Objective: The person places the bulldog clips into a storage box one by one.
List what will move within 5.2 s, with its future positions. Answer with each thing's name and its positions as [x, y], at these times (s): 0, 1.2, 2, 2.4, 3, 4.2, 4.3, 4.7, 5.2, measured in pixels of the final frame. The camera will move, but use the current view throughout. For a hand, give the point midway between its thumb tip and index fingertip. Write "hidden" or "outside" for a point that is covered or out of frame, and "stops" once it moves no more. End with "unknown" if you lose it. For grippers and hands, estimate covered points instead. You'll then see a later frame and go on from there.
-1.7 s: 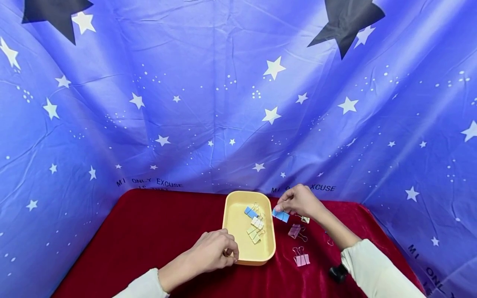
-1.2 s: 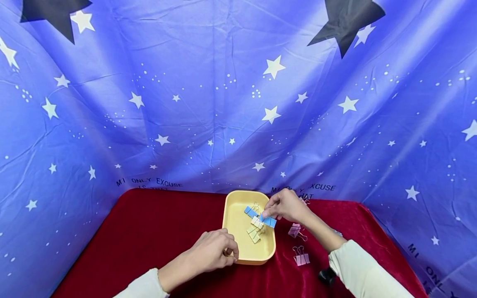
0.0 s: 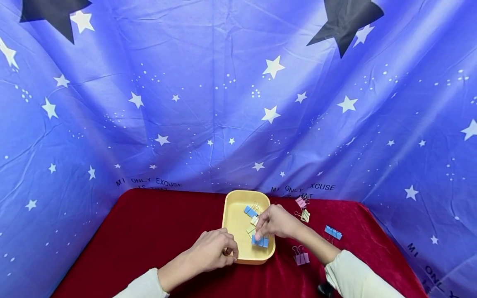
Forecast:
blue bulldog clip: [260, 241] [255, 249] stops
pink bulldog clip: [302, 259] [302, 259] [302, 259] [302, 259] [301, 259] [287, 225] [286, 224] [277, 220] [266, 219]
right hand: [262, 237] [282, 235] [298, 244] [301, 250] [298, 253] [288, 218] [286, 216] [279, 211] [268, 210]

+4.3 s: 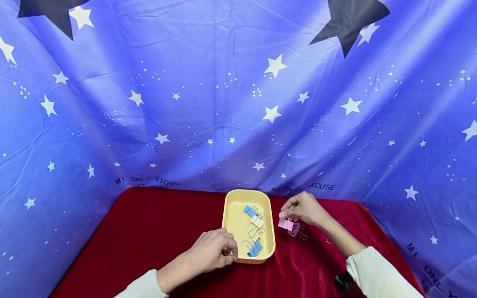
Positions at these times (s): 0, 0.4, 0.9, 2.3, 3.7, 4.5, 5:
pink bulldog clip: [286, 224] [277, 219] [267, 218] [247, 225] [242, 252] stops
right hand: [287, 216] [279, 211] [269, 209] [250, 216] [247, 227] [269, 220] [285, 222]

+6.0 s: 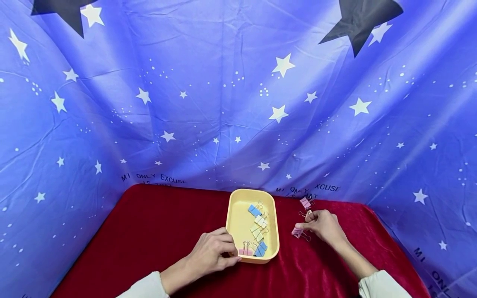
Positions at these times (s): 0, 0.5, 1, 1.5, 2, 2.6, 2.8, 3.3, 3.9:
pink bulldog clip: [297, 232] [298, 230] [294, 229] [292, 228] [288, 221] [285, 214] [281, 212] [267, 210] [258, 218]
right hand: [308, 227] [307, 229] [305, 227] [301, 222] [298, 214] [293, 205] [289, 204] [274, 201] [263, 208]

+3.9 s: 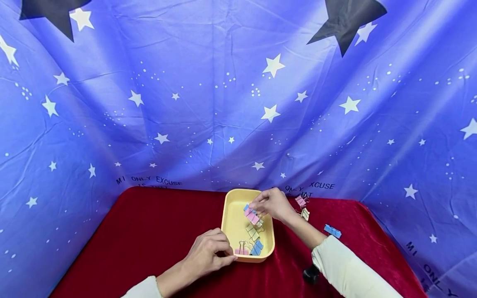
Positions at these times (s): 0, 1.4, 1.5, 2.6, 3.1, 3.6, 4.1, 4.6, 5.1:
pink bulldog clip: [253, 217] [242, 236] stops
right hand: [258, 207] [252, 215] [253, 215] [269, 213] [278, 214] [288, 217] [301, 216] [315, 219] [326, 224]

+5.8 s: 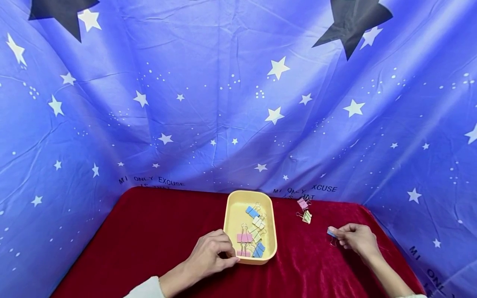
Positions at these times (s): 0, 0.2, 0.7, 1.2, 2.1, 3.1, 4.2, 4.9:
blue bulldog clip: [333, 233] [336, 234] [333, 233] [332, 235] [328, 230] [301, 222] [281, 213] [266, 208]
right hand: [341, 233] [343, 232] [340, 230] [344, 230] [339, 223] [311, 215] [291, 205] [275, 199]

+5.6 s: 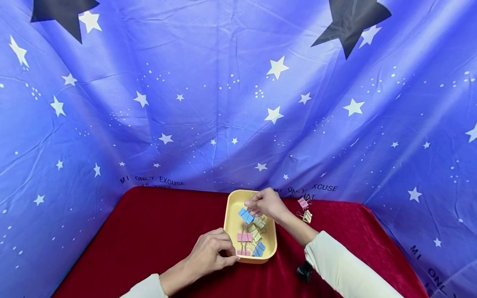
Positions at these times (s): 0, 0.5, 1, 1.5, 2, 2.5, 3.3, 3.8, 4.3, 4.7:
blue bulldog clip: [246, 216] [240, 228] [236, 242] stops
right hand: [252, 207] [244, 219] [243, 221] [257, 213] [268, 210] [280, 210] [295, 208] [304, 206] [306, 207] [306, 210]

